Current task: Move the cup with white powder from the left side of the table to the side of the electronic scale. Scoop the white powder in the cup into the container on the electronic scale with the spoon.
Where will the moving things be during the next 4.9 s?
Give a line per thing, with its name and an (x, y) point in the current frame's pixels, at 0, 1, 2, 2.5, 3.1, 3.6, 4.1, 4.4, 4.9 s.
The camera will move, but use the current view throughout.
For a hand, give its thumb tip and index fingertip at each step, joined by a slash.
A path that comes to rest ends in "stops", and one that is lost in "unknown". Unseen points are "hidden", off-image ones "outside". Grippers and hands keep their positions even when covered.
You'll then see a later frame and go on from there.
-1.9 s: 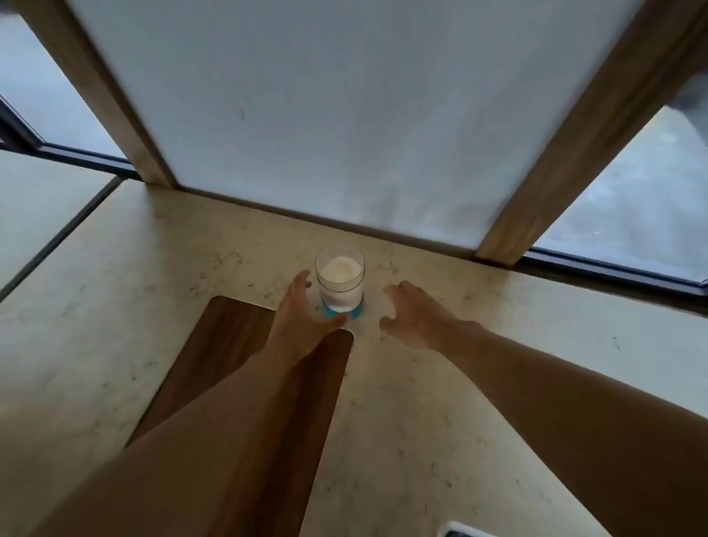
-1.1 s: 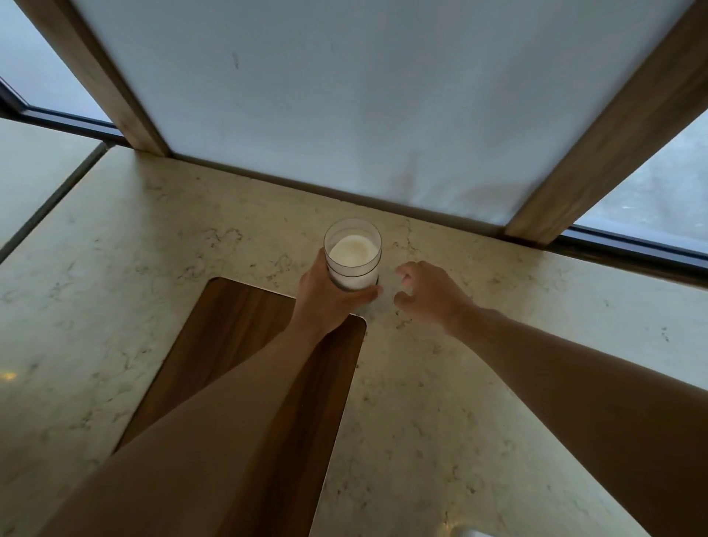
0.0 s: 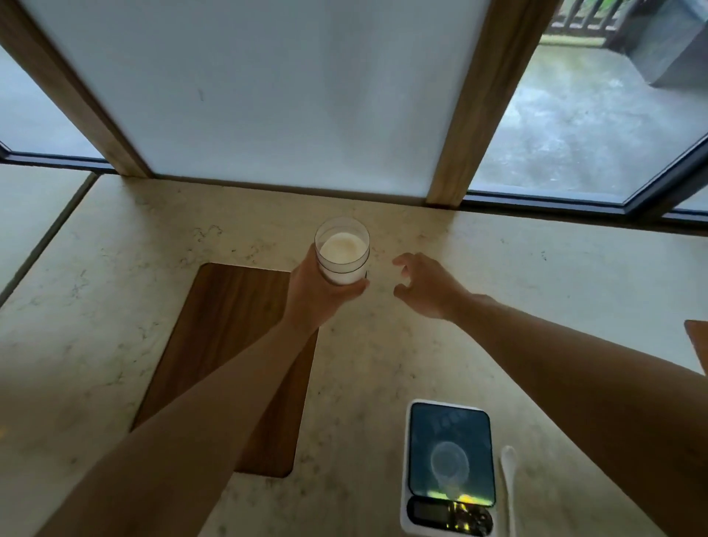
clear cup with blue base: (343, 254) (412, 431) (408, 475) (414, 474) (429, 470) (426, 481) (427, 492) (426, 488) (423, 483)
white plastic spoon: (510, 487) (510, 487) (508, 485) (500, 431) (473, 476) (467, 492) (461, 493) (460, 486) (457, 484)
left hand: (371, 284)/(336, 240) (444, 479)/(400, 406) (436, 525)/(398, 453) (438, 525)/(408, 456) (447, 511)/(421, 443) (439, 529)/(412, 455) outside/(412, 460) outside/(410, 458) (438, 533)/(411, 458)
right hand: (396, 288)/(395, 259) (536, 524)/outside (516, 526)/outside (546, 490)/(542, 497) (530, 514)/(534, 521) (511, 513)/(520, 536) (495, 507)/(502, 536) (497, 503)/(496, 524) (490, 495)/(495, 522)

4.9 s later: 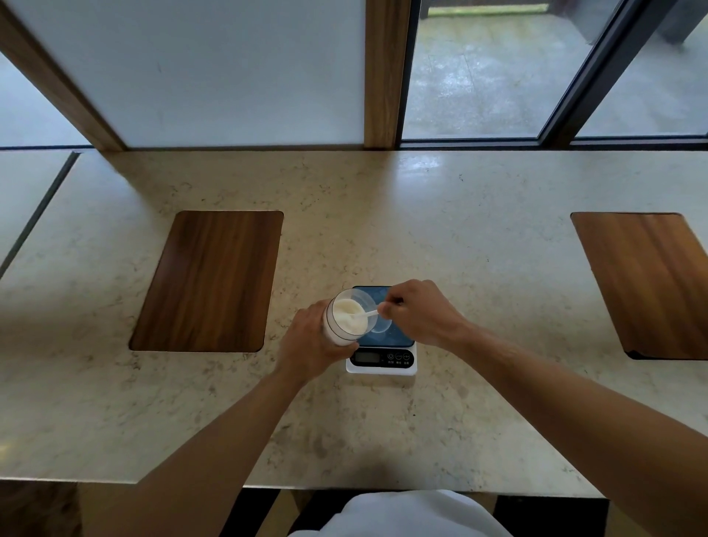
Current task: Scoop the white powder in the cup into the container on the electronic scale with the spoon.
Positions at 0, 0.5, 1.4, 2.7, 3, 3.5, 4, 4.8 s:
clear cup with blue base: (348, 318) (340, 317) (324, 316) (322, 325) (324, 324) (327, 326) stops
white plastic spoon: (372, 313) (369, 305) (398, 301) (396, 316) (396, 313) (397, 309) (397, 309) (354, 305)
left hand: (359, 344)/(339, 304) (355, 345)/(332, 306) (343, 341)/(316, 309) (341, 351)/(313, 315) (342, 351)/(313, 313) (345, 352)/(320, 317) stops
right hand: (384, 302)/(388, 318) (386, 293)/(387, 308) (423, 293)/(420, 308) (417, 305)/(415, 319) (414, 302)/(416, 315) (411, 300)/(416, 309) (412, 307)/(420, 315) (369, 298)/(375, 305)

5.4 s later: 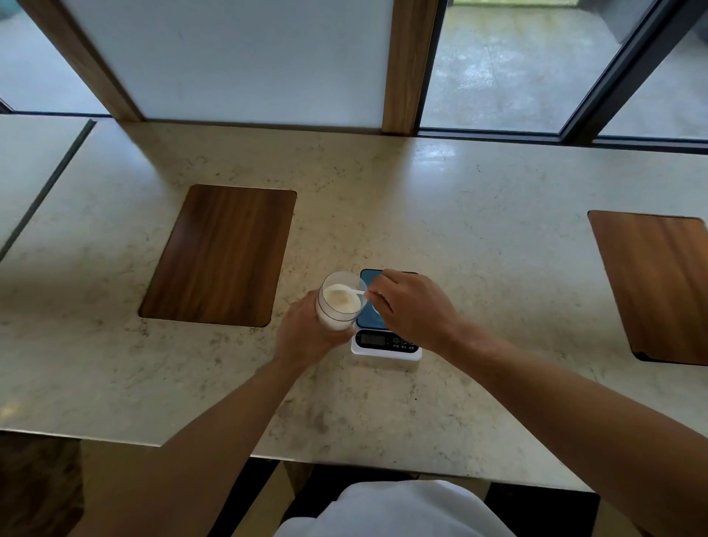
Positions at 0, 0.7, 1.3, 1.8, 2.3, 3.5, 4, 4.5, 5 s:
clear cup with blue base: (341, 301) (346, 308) (345, 306) (341, 302) (341, 296) (323, 302) (322, 305) stops
white plastic spoon: (358, 292) (366, 300) (363, 299) (367, 290) (374, 279) (408, 304) (406, 302) stops
left hand: (356, 329)/(333, 293) (356, 336)/(336, 297) (356, 335)/(334, 294) (355, 330)/(335, 291) (358, 324)/(338, 287) (341, 328)/(312, 295) (340, 332)/(311, 299) (341, 334)/(312, 299) (342, 338)/(317, 302)
right hand: (373, 287)/(382, 296) (378, 287)/(391, 306) (377, 288)/(389, 306) (382, 281)/(383, 298) (399, 268)/(397, 282) (429, 296)/(426, 310) (425, 293)/(424, 307) (421, 291)/(422, 302) (423, 290)/(428, 305)

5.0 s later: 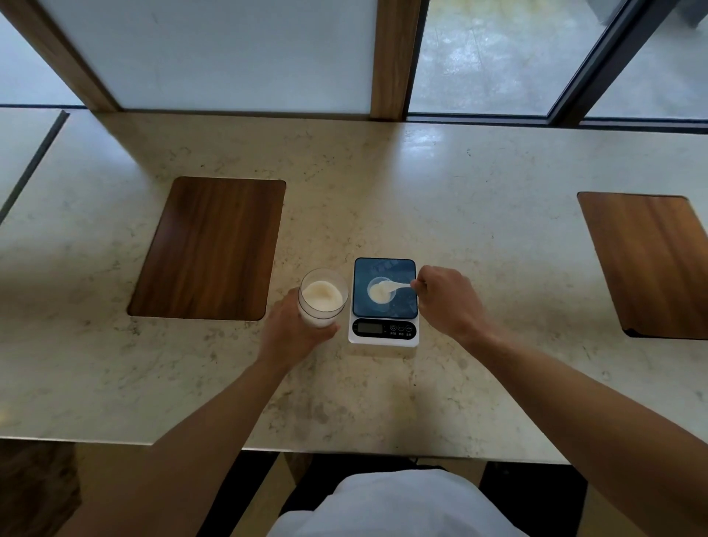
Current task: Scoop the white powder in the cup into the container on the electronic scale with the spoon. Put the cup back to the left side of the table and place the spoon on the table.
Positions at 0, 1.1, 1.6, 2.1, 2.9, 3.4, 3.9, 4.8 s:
clear cup with blue base: (322, 298) (323, 288) (314, 254) (302, 193) (273, 129) (269, 133) (270, 136) (273, 140)
white plastic spoon: (403, 286) (397, 269) (368, 239) (350, 196) (315, 153) (317, 155) (313, 154) (398, 243)
left hand: (340, 327)/(312, 293) (347, 316)/(314, 286) (339, 279)/(307, 250) (327, 214)/(297, 186) (296, 143)/(268, 130) (293, 144)/(263, 131) (292, 151)/(253, 134) (333, 232)/(290, 212)
right hand: (419, 277)/(425, 291) (413, 282)/(402, 290) (380, 255)/(370, 260) (354, 209)/(349, 215) (319, 165)/(317, 171) (320, 166)/(318, 171) (318, 166)/(315, 171) (399, 250)/(398, 258)

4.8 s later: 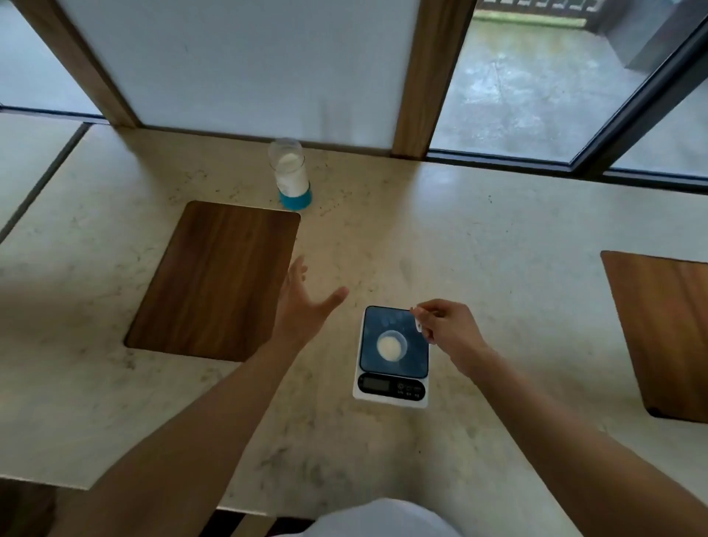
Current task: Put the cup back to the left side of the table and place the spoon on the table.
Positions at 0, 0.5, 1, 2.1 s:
white plastic spoon: (415, 301) (451, 368) (447, 377) (446, 375)
left hand: (348, 286)/(305, 257) (373, 380)/(336, 326) (373, 406)/(342, 347) (376, 406)/(350, 349)
right hand: (415, 308)/(413, 316) (451, 388)/(451, 400) (444, 392)/(441, 407) (445, 388)/(440, 397)

